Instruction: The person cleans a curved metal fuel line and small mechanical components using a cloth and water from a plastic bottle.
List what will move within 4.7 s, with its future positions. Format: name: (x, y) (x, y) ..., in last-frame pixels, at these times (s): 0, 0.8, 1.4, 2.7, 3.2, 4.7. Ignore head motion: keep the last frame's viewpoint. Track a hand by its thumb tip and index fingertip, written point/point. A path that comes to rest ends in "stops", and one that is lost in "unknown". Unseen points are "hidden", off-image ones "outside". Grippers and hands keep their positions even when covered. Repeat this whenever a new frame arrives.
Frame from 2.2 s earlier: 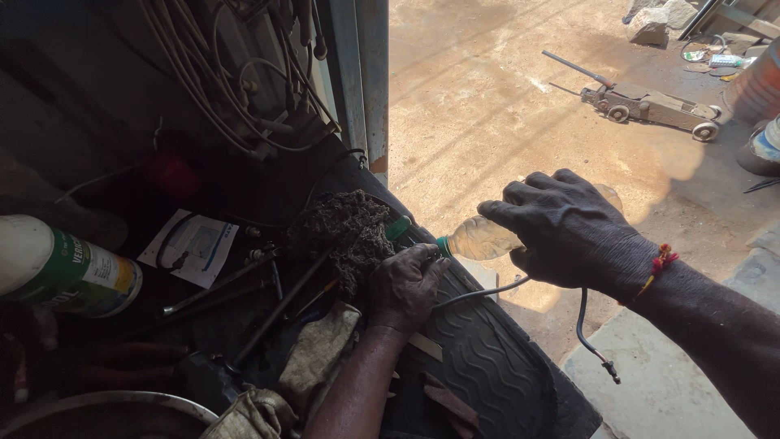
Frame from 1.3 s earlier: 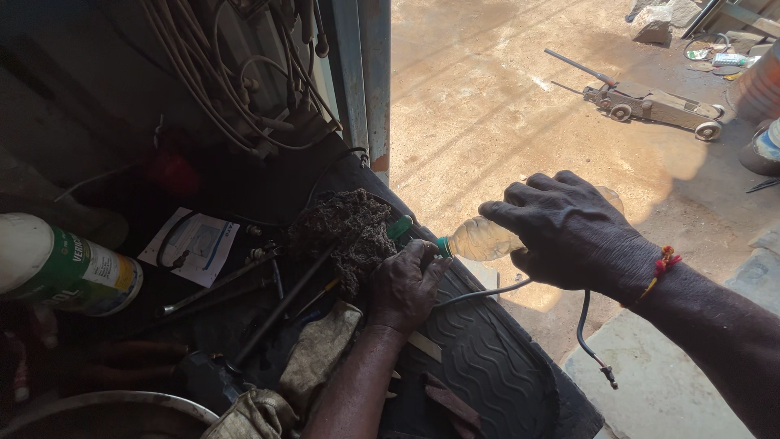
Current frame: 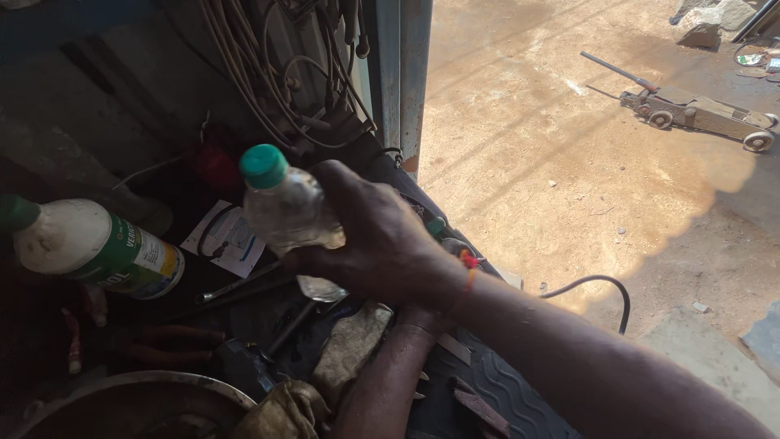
clear plastic bottle with green cap: (296, 222) (203, 293) stops
curved black fuel line with metal ends: (563, 290) (567, 291) (566, 298) (511, 299) (618, 323) (603, 327)
dirty olive cloth: (331, 372) (331, 372) (331, 372) (614, 354) (597, 284) (567, 299)
left hand: (468, 258)/(457, 264) (473, 260)/(464, 263) (466, 246)/(458, 255) (456, 242)/(453, 253) (460, 242)/(461, 253) (465, 236)/(454, 255)
right hand: (291, 266)/(311, 193) (277, 321)/(263, 251) (362, 360)/(354, 332) (580, 269)/(576, 287) (475, 257)/(472, 245) (477, 244)/(468, 240)

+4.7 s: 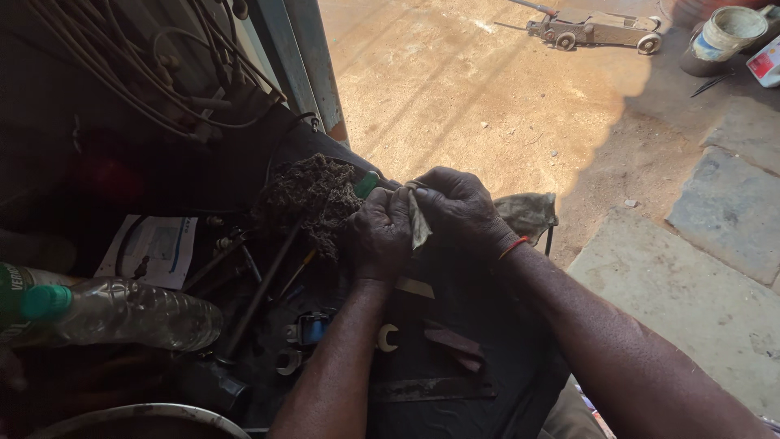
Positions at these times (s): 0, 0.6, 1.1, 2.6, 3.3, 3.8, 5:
curved black fuel line with metal ends: (550, 239) (549, 243) (561, 240) (569, 227) (574, 215) (576, 218) (528, 215)
dirty olive cloth: (506, 216) (511, 219) (506, 214) (522, 212) (515, 209) (509, 216) (513, 281)
left hand: (404, 189)/(400, 211) (401, 193)/(400, 212) (399, 183)/(407, 201) (416, 189)/(419, 220) (401, 187)/(415, 218) (403, 188)/(414, 227) (414, 186)/(412, 218)
right hand: (418, 193)/(410, 193) (436, 181)/(425, 175) (416, 202)/(420, 200) (430, 200)/(419, 203) (420, 212)/(420, 209) (426, 195)/(421, 204) (457, 325)/(445, 312)

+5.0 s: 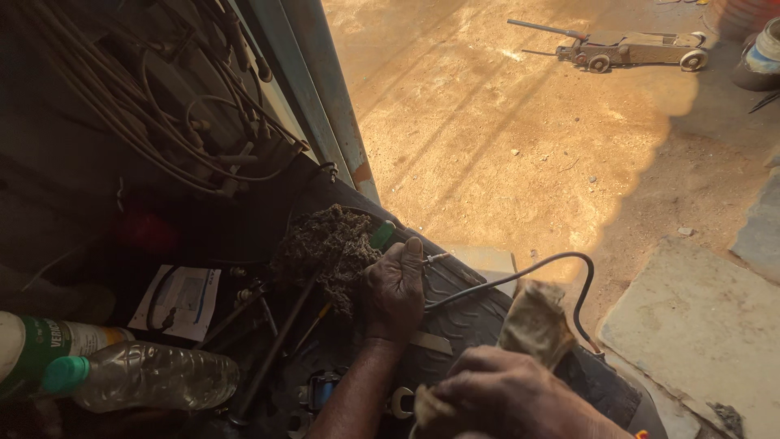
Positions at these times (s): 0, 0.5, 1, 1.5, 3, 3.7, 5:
dirty olive cloth: (522, 339) (494, 388) stops
left hand: (414, 237)/(415, 268) (397, 240)/(401, 238) stops
right hand: (457, 395)/(445, 376) (432, 264)/(424, 251) (421, 253)/(429, 269) (425, 239)/(419, 252) (418, 265)/(415, 255) (423, 259)/(420, 255) (426, 237)/(418, 245)

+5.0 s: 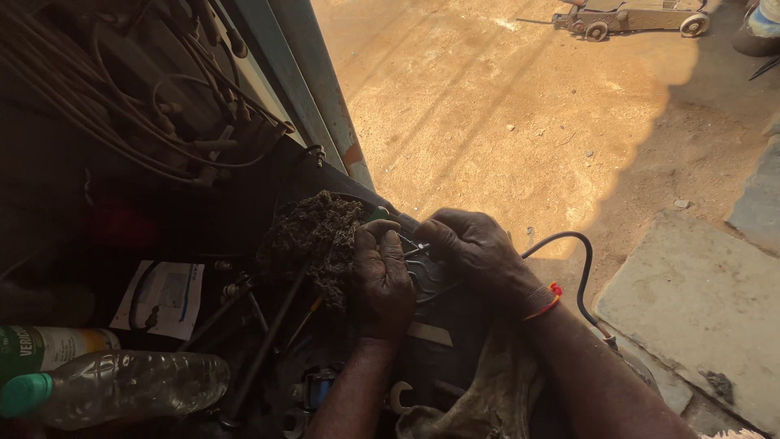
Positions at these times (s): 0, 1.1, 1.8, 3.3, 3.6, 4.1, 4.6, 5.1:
curved black fuel line with metal ends: (535, 249) (538, 245) (539, 245) (543, 247) (540, 249) (574, 242) (534, 251) (533, 254)
dirty olive cloth: (497, 385) (497, 385) (497, 385) (497, 385) (497, 385) (497, 385) (488, 372) (457, 341)
left hand: (391, 234)/(399, 230) (392, 231)/(399, 228) (393, 231)/(399, 228) (396, 271)/(398, 261) (401, 270)/(401, 262) (397, 270)/(399, 262) (395, 268)/(400, 264) (405, 261)/(402, 255)
right hand: (425, 229)/(416, 237) (421, 257)/(414, 250) (420, 252)/(419, 251) (422, 254)/(413, 238) (422, 229)/(422, 246) (460, 226)/(464, 220) (526, 315)/(525, 317) (400, 272)/(403, 259)

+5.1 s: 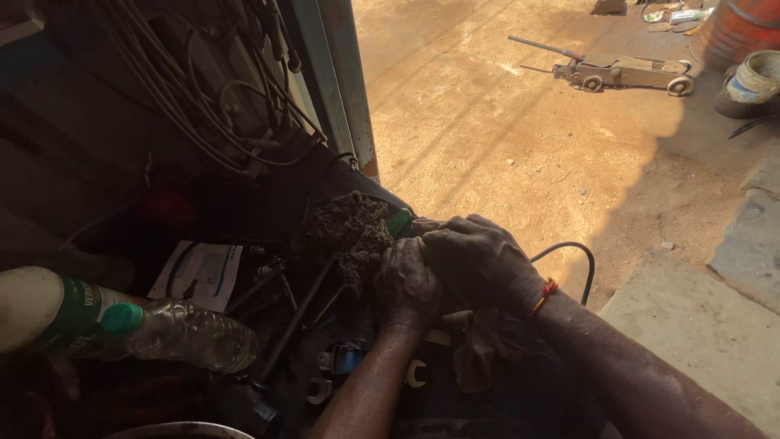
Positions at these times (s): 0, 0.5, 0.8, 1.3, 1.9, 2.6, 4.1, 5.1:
curved black fuel line with metal ends: (541, 254) (534, 251) (535, 251) (578, 247) (536, 248) stops
dirty olive cloth: (473, 323) (470, 319) (459, 305) (483, 244) (470, 288) (463, 272) (470, 290) (474, 288)
left hand: (426, 253)/(422, 250) (427, 249)/(421, 250) (425, 251)/(421, 250) (415, 264)/(416, 250) (412, 261)/(416, 251) stops
right hand: (427, 257)/(432, 246) (428, 237)/(434, 241) (429, 227)/(426, 237) (527, 182)/(510, 173) (426, 257)/(427, 252) (448, 202)/(442, 223) (438, 238)/(435, 248) (436, 237)/(440, 238)

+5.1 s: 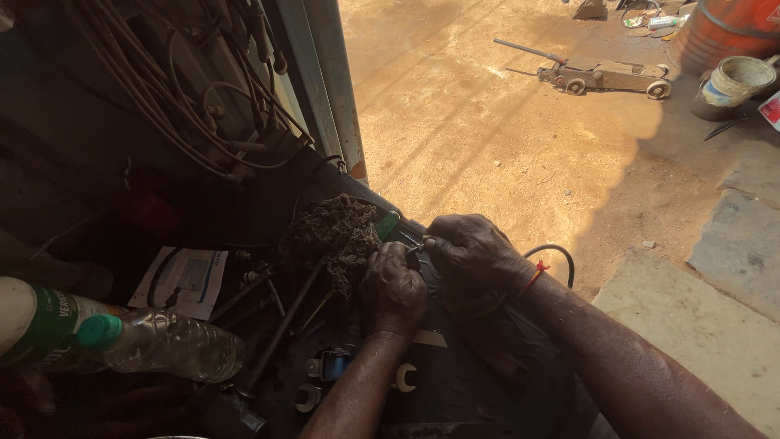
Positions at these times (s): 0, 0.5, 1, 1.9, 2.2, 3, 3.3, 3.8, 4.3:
curved black fuel line with metal ends: (531, 252) (555, 248) (549, 239) (544, 244) (527, 250) (522, 257) (525, 259) (516, 256) (423, 254)
dirty olive cloth: (466, 293) (467, 280) (460, 271) (461, 270) (443, 274) (430, 275) (436, 277) (423, 274) (470, 272)
left hand: (399, 269)/(404, 260) (403, 271)/(408, 261) (403, 265)/(407, 259) (404, 262)/(407, 258) (404, 259)/(404, 258) (421, 252)/(406, 255) (428, 253)/(407, 259) (421, 256)/(410, 251) (408, 253)/(406, 244)
right hand: (427, 243)/(431, 243) (423, 244)/(432, 249) (482, 200)/(471, 207) (478, 231)/(488, 196) (447, 239)/(438, 231) (437, 244)/(438, 226) (439, 276)/(442, 246) (402, 274)/(401, 241) (523, 215)/(495, 210)

